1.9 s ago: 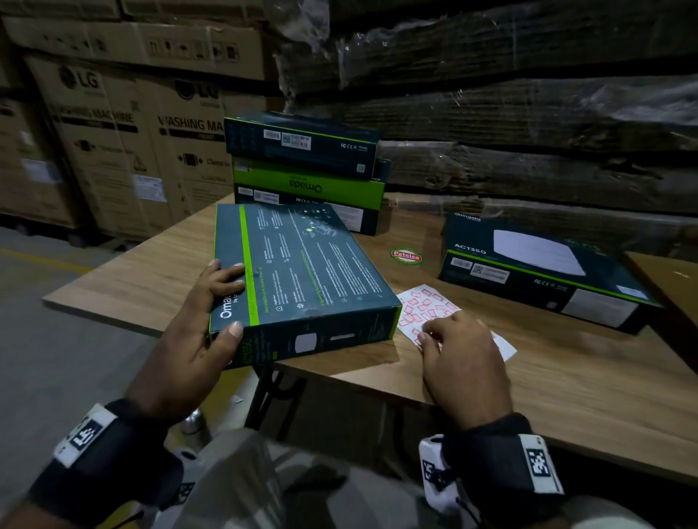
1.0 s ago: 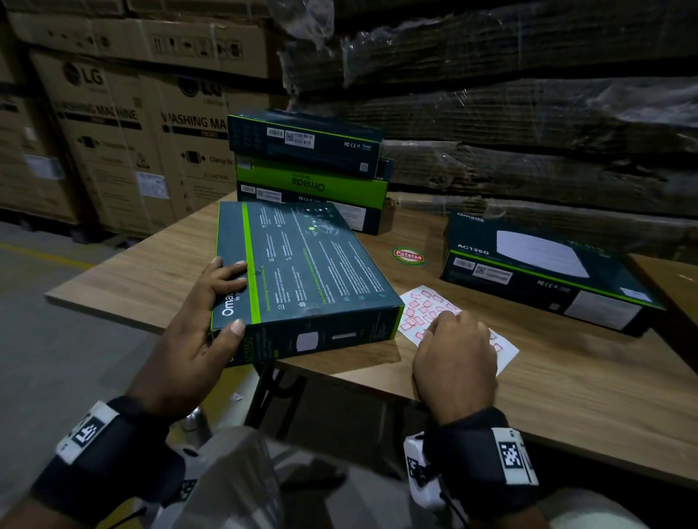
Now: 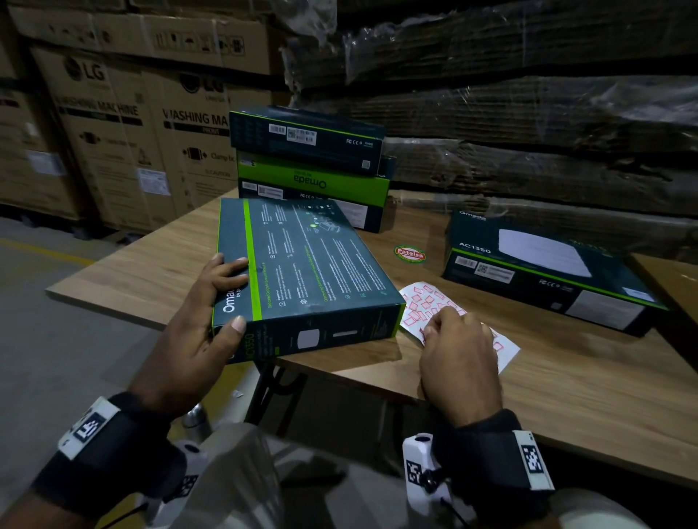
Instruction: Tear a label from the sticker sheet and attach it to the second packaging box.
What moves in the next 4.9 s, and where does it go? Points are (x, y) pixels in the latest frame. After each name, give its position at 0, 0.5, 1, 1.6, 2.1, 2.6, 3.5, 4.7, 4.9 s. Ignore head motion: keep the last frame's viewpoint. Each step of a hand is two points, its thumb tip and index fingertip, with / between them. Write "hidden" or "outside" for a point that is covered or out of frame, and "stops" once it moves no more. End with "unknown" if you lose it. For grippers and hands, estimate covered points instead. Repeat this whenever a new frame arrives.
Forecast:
teal Omada AC1350 box: (304, 274) (304, 273) (304, 274) (304, 273) (303, 272) (303, 272) (296, 271) (290, 265) (290, 265)
white sheet of red stickers: (454, 323) (453, 320) (454, 323) (454, 323) (454, 321) (451, 320) (444, 310) (443, 321) (443, 321)
small red and white label: hidden hidden hidden hidden hidden hidden (441, 311) (316, 311) (312, 312)
left hand: (241, 318)/(249, 278) (240, 319)/(248, 279) (242, 319)/(248, 278) (243, 319)/(250, 281) (242, 319)/(250, 280) (240, 318)/(248, 281) (234, 318)/(244, 274) (234, 316)/(235, 267) (232, 316)/(230, 264)
right hand: (432, 325)/(433, 324) (433, 323)/(431, 329) (435, 323)/(439, 323) (422, 329)/(427, 333) (429, 325)/(431, 329) (435, 321)/(435, 325) (444, 313)/(439, 302) (321, 312)/(320, 315) (320, 314)/(320, 316)

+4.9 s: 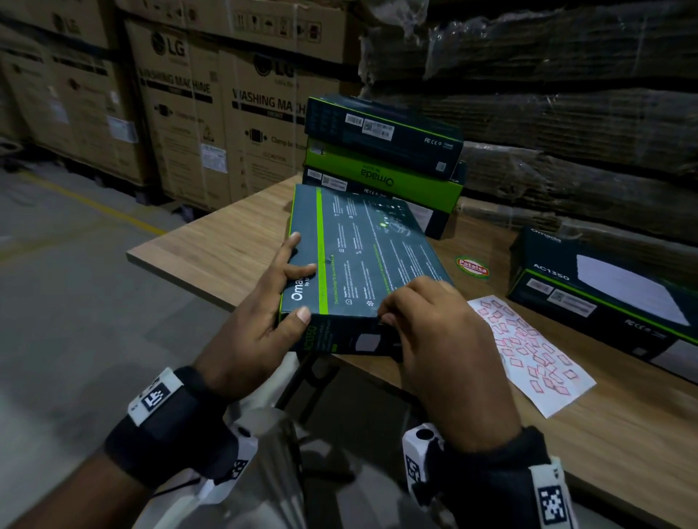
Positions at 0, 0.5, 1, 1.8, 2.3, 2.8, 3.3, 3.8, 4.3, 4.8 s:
right hand: (390, 321)/(390, 323) (384, 318)/(385, 321) (383, 321)/(384, 319) (383, 321)/(383, 303) (399, 330)/(396, 321) (394, 341)/(379, 320) (387, 316)/(385, 315) (385, 326)/(388, 310) (380, 325)/(382, 314) (380, 319)/(382, 314)

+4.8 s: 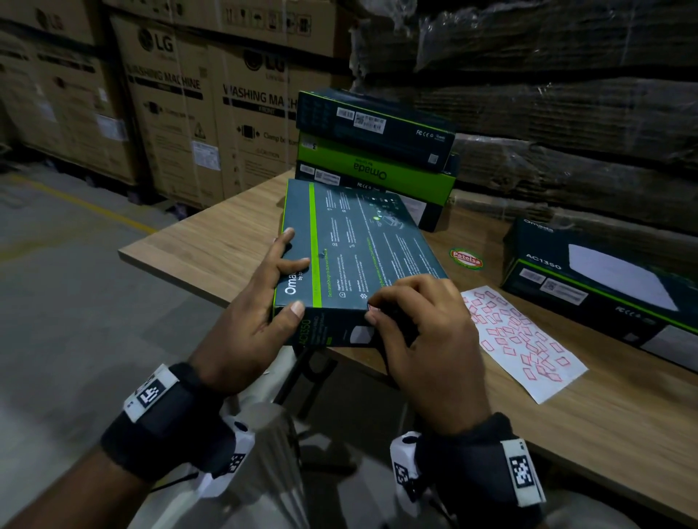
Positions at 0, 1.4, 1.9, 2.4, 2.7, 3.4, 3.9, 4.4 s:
teal Omada AC1350 box: (356, 259) (356, 258) (358, 259) (357, 262) (359, 262) (363, 263) (364, 264) (363, 279)
left hand: (298, 302)/(294, 247) (298, 304)/(299, 255) (342, 316)/(341, 289) (329, 306)/(332, 291) (329, 308)/(326, 293) (294, 305)/(298, 288) (317, 307)/(323, 282) (305, 384)/(317, 303)
right hand: (374, 311)/(375, 306) (377, 313)/(375, 301) (394, 312)/(397, 308) (411, 314)/(411, 315) (417, 313)/(420, 312) (440, 316)/(445, 315) (432, 320)/(422, 299) (416, 349)/(428, 320)

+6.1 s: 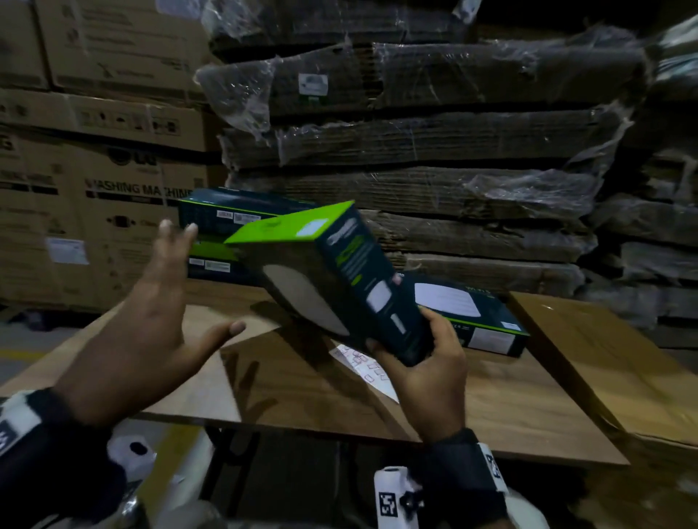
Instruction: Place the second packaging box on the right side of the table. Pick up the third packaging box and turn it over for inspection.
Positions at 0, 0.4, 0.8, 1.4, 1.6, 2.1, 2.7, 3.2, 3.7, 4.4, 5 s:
teal Omada AC1350 box: (333, 278) (405, 269) (433, 280) (445, 296) (446, 296) (451, 297) (452, 287) (466, 292) stops
teal Omada PoE switch box: (240, 213) (240, 213) (240, 213) (240, 213) (240, 213) (240, 213) (240, 213) (240, 213) (251, 216) (258, 226) (281, 235)
left hand: (241, 329)/(194, 223) (336, 326)/(308, 256) (379, 296)/(348, 244) (385, 310)/(377, 294) (384, 305)/(379, 292) (387, 306)/(381, 294) (361, 283)/(354, 252) (268, 256)/(260, 201) (254, 241)/(264, 208) (243, 244)/(250, 217) (187, 279)/(179, 219)
right hand: (369, 346)/(404, 312) (479, 298)/(473, 311) (512, 295)/(501, 305) (490, 317)/(513, 335) (486, 323)/(514, 336) (487, 330)/(522, 330) (456, 286)/(475, 268) (372, 260)/(374, 254) (363, 263)/(360, 258) (362, 265)/(359, 262) (332, 284)/(386, 202)

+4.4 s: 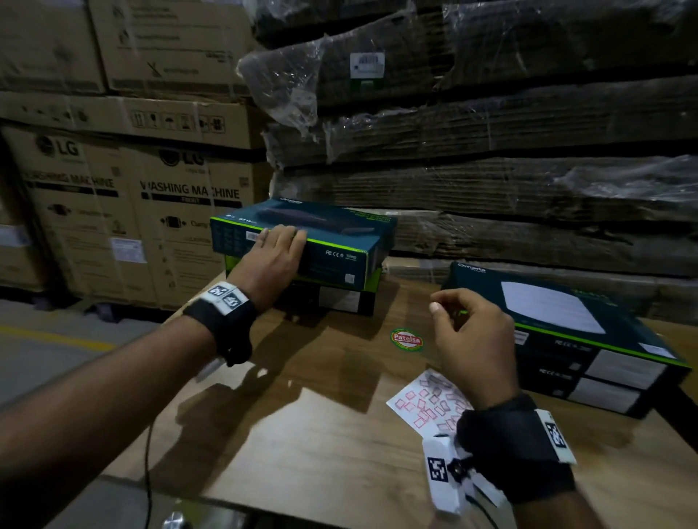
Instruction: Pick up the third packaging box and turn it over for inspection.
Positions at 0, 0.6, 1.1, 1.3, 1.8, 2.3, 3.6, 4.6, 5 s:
teal Omada PoE switch box: (303, 240) (333, 276) (318, 356) (302, 379) (312, 415) (305, 425) (264, 430) (271, 420) (275, 424)
left hand: (287, 264)/(295, 232) (212, 344)/(201, 261) (188, 420)/(159, 324) (202, 454)/(89, 298) (249, 524)/(172, 358) outside/(165, 373) outside/(76, 443) (182, 484)/(121, 374) (194, 471)/(161, 387)
right hand: (437, 303)/(433, 299) (404, 346)/(495, 237) (387, 421)/(446, 308) (379, 435)/(438, 329) (387, 460)/(436, 356) (378, 475)/(424, 368) (339, 457)/(361, 351) (350, 464)/(343, 377) (357, 460)/(392, 356)

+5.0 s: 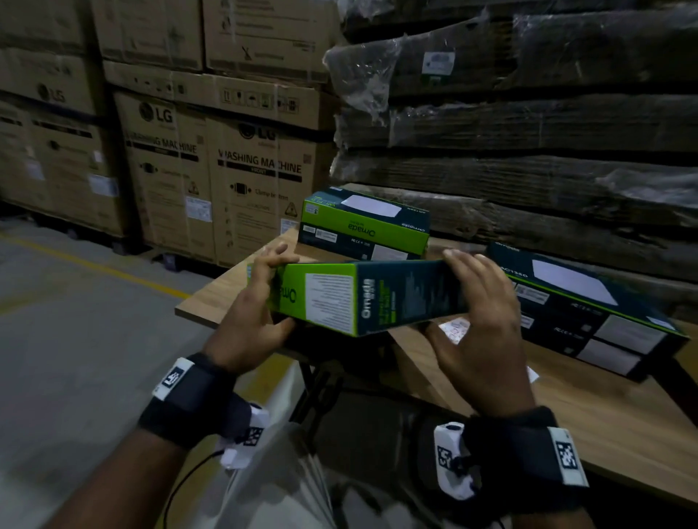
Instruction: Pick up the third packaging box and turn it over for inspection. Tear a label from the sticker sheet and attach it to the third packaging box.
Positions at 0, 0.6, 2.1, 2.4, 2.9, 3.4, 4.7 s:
white sheet of red stickers: (464, 336) (464, 336) (464, 336) (464, 336) (464, 336) (504, 353) (505, 361)
left hand: (312, 316)/(299, 260) (314, 313)/(288, 244) (329, 386)/(305, 270) (329, 359)/(309, 289) (339, 356)/(317, 298) (343, 356)/(320, 300) (344, 360)/(322, 301)
right hand: (419, 321)/(454, 250) (399, 328)/(422, 266) (395, 322)/(448, 326) (391, 339)/(421, 346) (471, 348)/(477, 342) (503, 389)/(494, 368) (505, 388)/(498, 388)

